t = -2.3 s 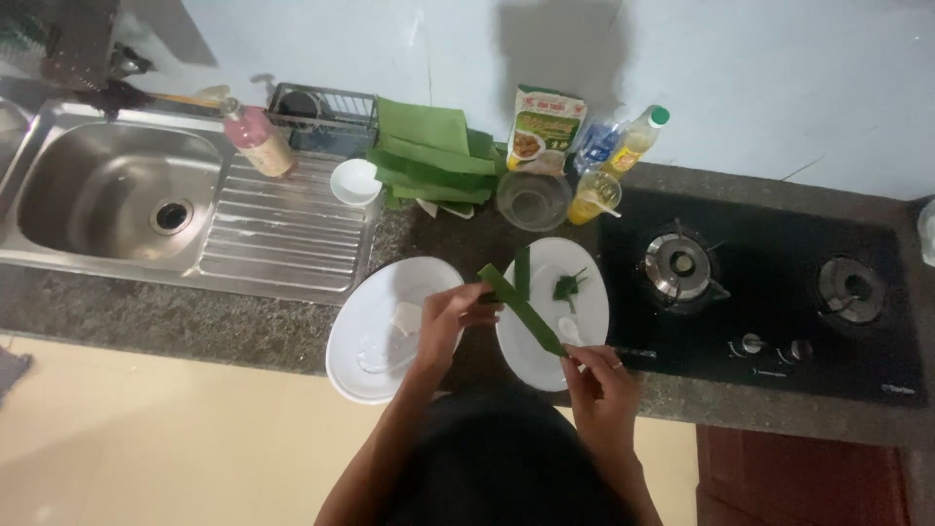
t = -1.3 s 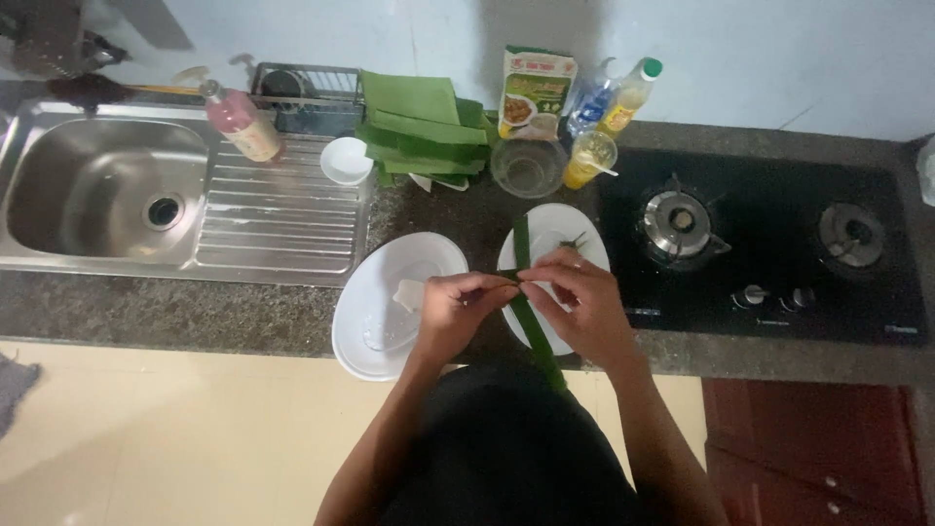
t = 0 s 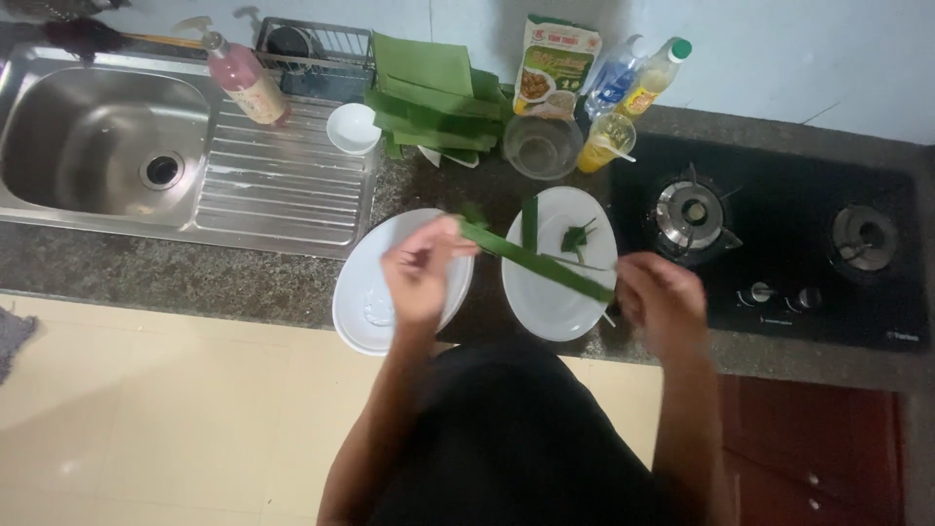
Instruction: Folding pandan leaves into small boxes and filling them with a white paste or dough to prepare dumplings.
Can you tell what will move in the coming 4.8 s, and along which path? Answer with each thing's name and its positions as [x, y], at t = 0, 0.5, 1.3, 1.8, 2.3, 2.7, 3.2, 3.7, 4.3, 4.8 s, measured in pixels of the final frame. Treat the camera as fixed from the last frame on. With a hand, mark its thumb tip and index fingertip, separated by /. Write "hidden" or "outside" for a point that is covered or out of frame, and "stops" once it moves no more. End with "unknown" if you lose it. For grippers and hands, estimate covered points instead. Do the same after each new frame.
folded green leaf packet: [467, 216] [376, 197] [513, 216] [615, 243] [617, 257] [607, 262] [594, 284] [585, 291] [594, 298] [567, 288]
long wide green leaf strip: [535, 262] [452, 179] hidden hidden hidden hidden hidden hidden hidden hidden
thin green leaf tie: [577, 263] hidden hidden [689, 230] [680, 235] [581, 293] [622, 272] [619, 283] [574, 302] [588, 281]
left hand: [451, 234]/[456, 225] [363, 182]/[377, 188] [515, 225]/[501, 207] [618, 256]/[615, 250] [622, 271]/[621, 264] [613, 274]/[613, 274] [595, 295]/[596, 297] [591, 301]/[592, 292] [570, 310]/[579, 298] [549, 303]/[546, 308]
right hand: [631, 265]/[619, 266] [827, 360]/[836, 364] [736, 303]/[731, 305] [737, 222]/[731, 228] [722, 226]/[717, 231] [683, 244]/[646, 246] [613, 273]/[595, 278] [605, 279]/[596, 285] [614, 289]/[601, 297] [581, 277]/[576, 284]

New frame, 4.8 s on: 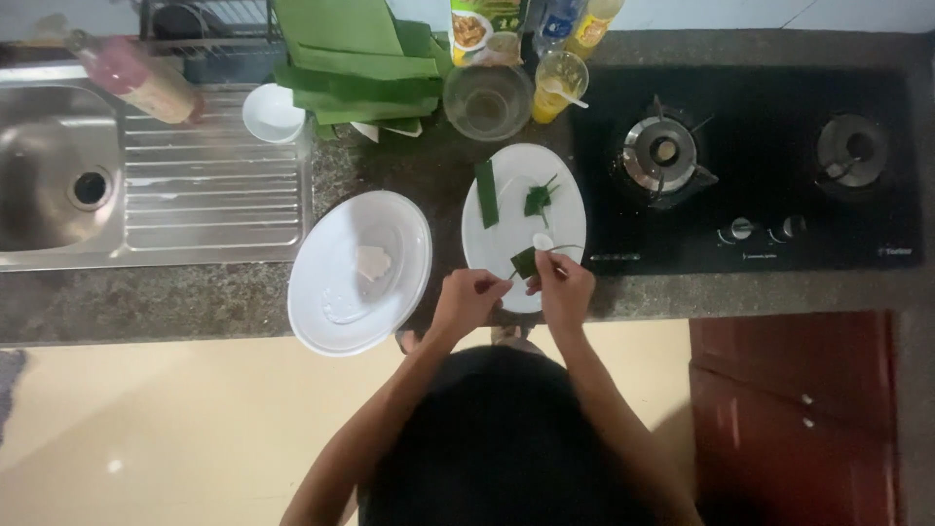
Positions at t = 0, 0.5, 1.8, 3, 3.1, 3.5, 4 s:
folded green leaf packet: [526, 263] [508, 245] [513, 232] [506, 238] stops
thin green leaf tie: [546, 253] [532, 239] [507, 231] [519, 234] [518, 235] [505, 253] [512, 255]
left hand: [507, 283]/[505, 288] [512, 255]/[509, 259] [516, 237]/[512, 244] [513, 248]/[496, 219] [508, 247]/[495, 221] [502, 243]/[494, 217] [505, 249]/[499, 233]
right hand: [538, 250]/[536, 257] [520, 243]/[523, 247] [514, 242]/[513, 240] [515, 233]/[513, 244] [513, 237]/[510, 243] stops

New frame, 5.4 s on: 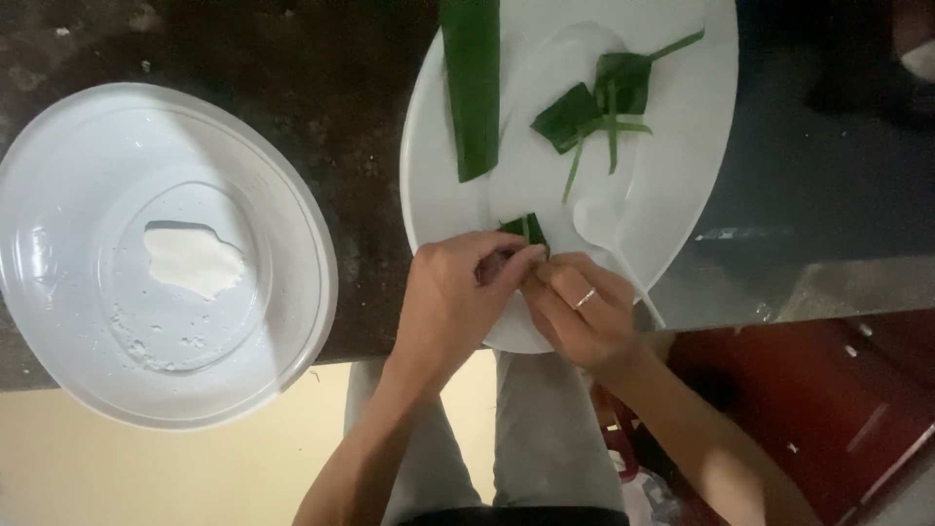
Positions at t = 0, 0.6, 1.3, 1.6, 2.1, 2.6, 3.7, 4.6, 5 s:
thin green leaf tie: [526, 234] [526, 289] [534, 279] [542, 283] [539, 279] [517, 225] [494, 232] [519, 240] [518, 237]
left hand: [537, 252]/[526, 247] [521, 233]/[517, 230] [516, 228]/[525, 223] [503, 222]/[512, 221] [512, 217]/[515, 218] [513, 217]/[509, 200] [502, 245]/[496, 245] [497, 206]/[491, 210] [495, 200]/[491, 206]
right hand: [519, 270]/[530, 290] [537, 266]/[533, 266] [542, 264]/[539, 255] [551, 253]/[544, 251] [541, 252]/[538, 253] [532, 247]/[530, 253] [531, 236]/[528, 239] [534, 244]/[529, 247] [535, 246]/[528, 248]

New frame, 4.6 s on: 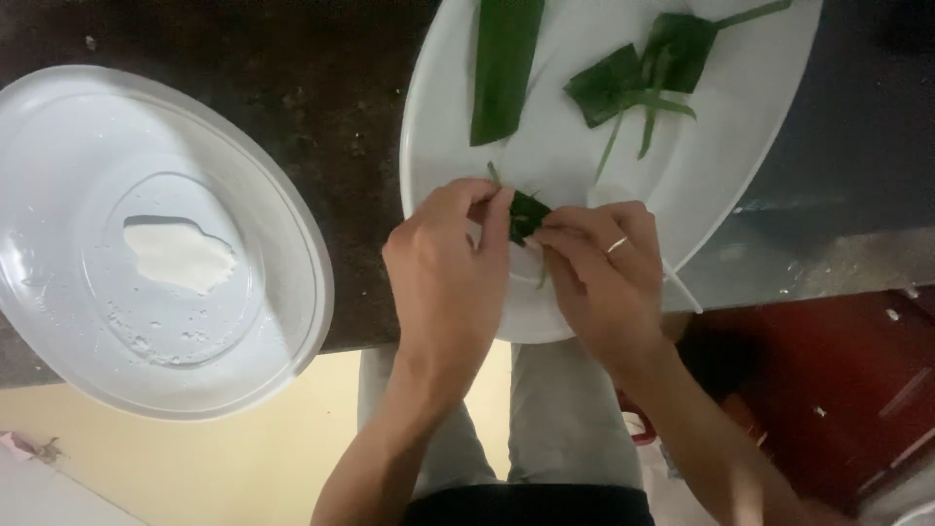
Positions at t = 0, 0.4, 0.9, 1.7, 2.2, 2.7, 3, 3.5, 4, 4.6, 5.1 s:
folded green leaf packet: [526, 216] [523, 212] [529, 210] [536, 204] [527, 193] [520, 187] [519, 186] [520, 184] [526, 194] [520, 203] [517, 191]
thin green leaf tie: [527, 226] [527, 223] [536, 234] [502, 196] [536, 194] [520, 188] [520, 189] [532, 214] [526, 230] [524, 198] [533, 192]
left hand: [501, 190]/[495, 194] [498, 184]/[494, 191] [507, 201]/[501, 208] [512, 199]/[515, 209] [525, 214]/[526, 206] [517, 204]/[530, 208] [511, 207]/[522, 207] [511, 201]/[522, 200] [483, 208]/[510, 205] [484, 211]/[504, 217] [516, 207]/[509, 224]
right hand: [545, 228]/[540, 233] [546, 230]/[538, 234] [543, 232]/[536, 239] [544, 238]/[540, 240] [549, 197]/[551, 186] [550, 220]/[528, 185] [526, 210]/[527, 186] [547, 205]/[529, 211] [542, 226]/[535, 213] [537, 201]/[541, 212] [523, 200]/[532, 207]

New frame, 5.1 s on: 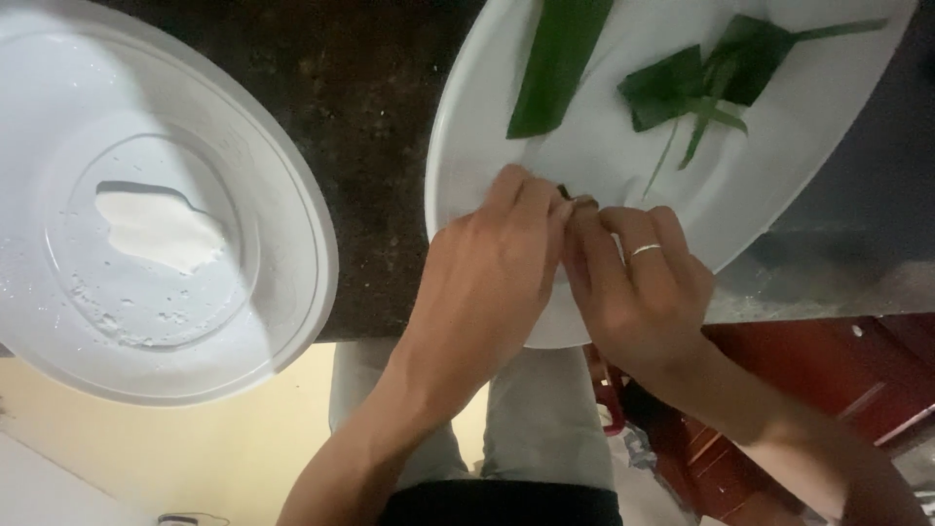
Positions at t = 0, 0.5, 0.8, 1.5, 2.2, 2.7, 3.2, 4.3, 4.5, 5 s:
folded green leaf packet: [564, 197] [567, 199] [566, 204] [585, 215] [589, 212] [598, 204] [604, 208] [608, 217] stops
thin green leaf tie: [581, 200] [591, 182] [590, 184] [595, 243] [600, 241] [596, 240] [611, 231] [610, 231] [620, 245] [630, 251]
left hand: [562, 215]/[551, 232] [555, 200]/[550, 229] [559, 214]/[569, 205] [566, 207]/[566, 216] [563, 217]/[576, 203] [592, 197]/[595, 213] [595, 200]/[599, 211] [598, 212]/[603, 213] [594, 212]/[598, 222] [594, 214]/[597, 229]
right hand: [569, 206]/[577, 215] [584, 187]/[588, 198] [586, 194]/[595, 195] [610, 251]/[640, 219] [612, 260]/[649, 241] [598, 260]/[628, 242] [626, 246]/[672, 223] [631, 213]/[707, 189] [634, 266]/[784, 243] [631, 259]/[607, 260]

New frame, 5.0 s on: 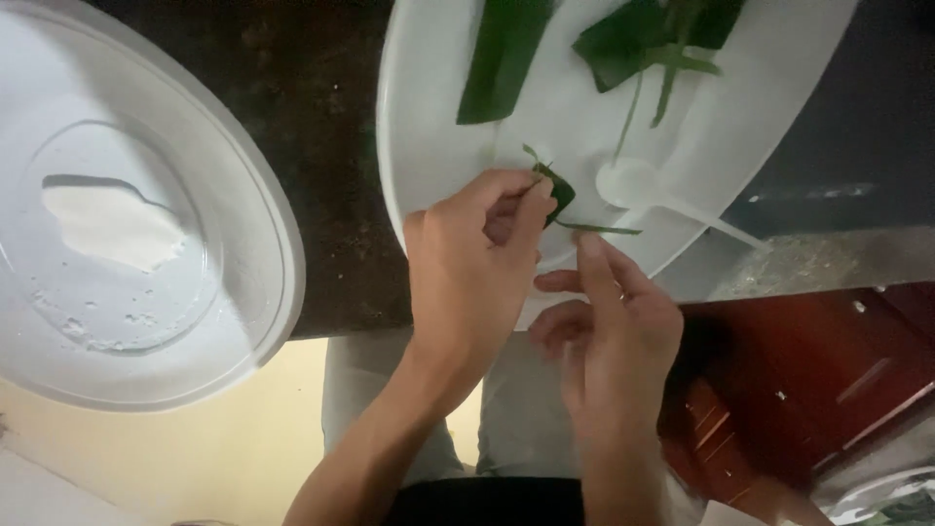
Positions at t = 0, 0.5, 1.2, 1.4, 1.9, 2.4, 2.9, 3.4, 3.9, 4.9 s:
thin green leaf tie: [581, 226] [589, 215] [571, 165] [572, 170] [563, 189] [560, 183] [553, 207] [543, 220] [557, 191] hidden
left hand: [542, 190]/[548, 206] [545, 197]/[551, 206] [542, 207]/[549, 215] [541, 202]/[554, 205] [537, 200]/[551, 204] [509, 211]/[549, 192] [527, 202]/[543, 194] [512, 205]/[539, 198] [523, 197]/[537, 197] [550, 198]/[542, 213]
right hand: [589, 237]/[570, 240] [579, 220]/[571, 230] [576, 181]/[564, 183] [581, 178]/[582, 165] [580, 184]/[570, 175] [564, 184]/[567, 178] [578, 196]/[559, 198] [572, 208]/[556, 214] [568, 195]/[566, 206] [541, 233]/[557, 240]

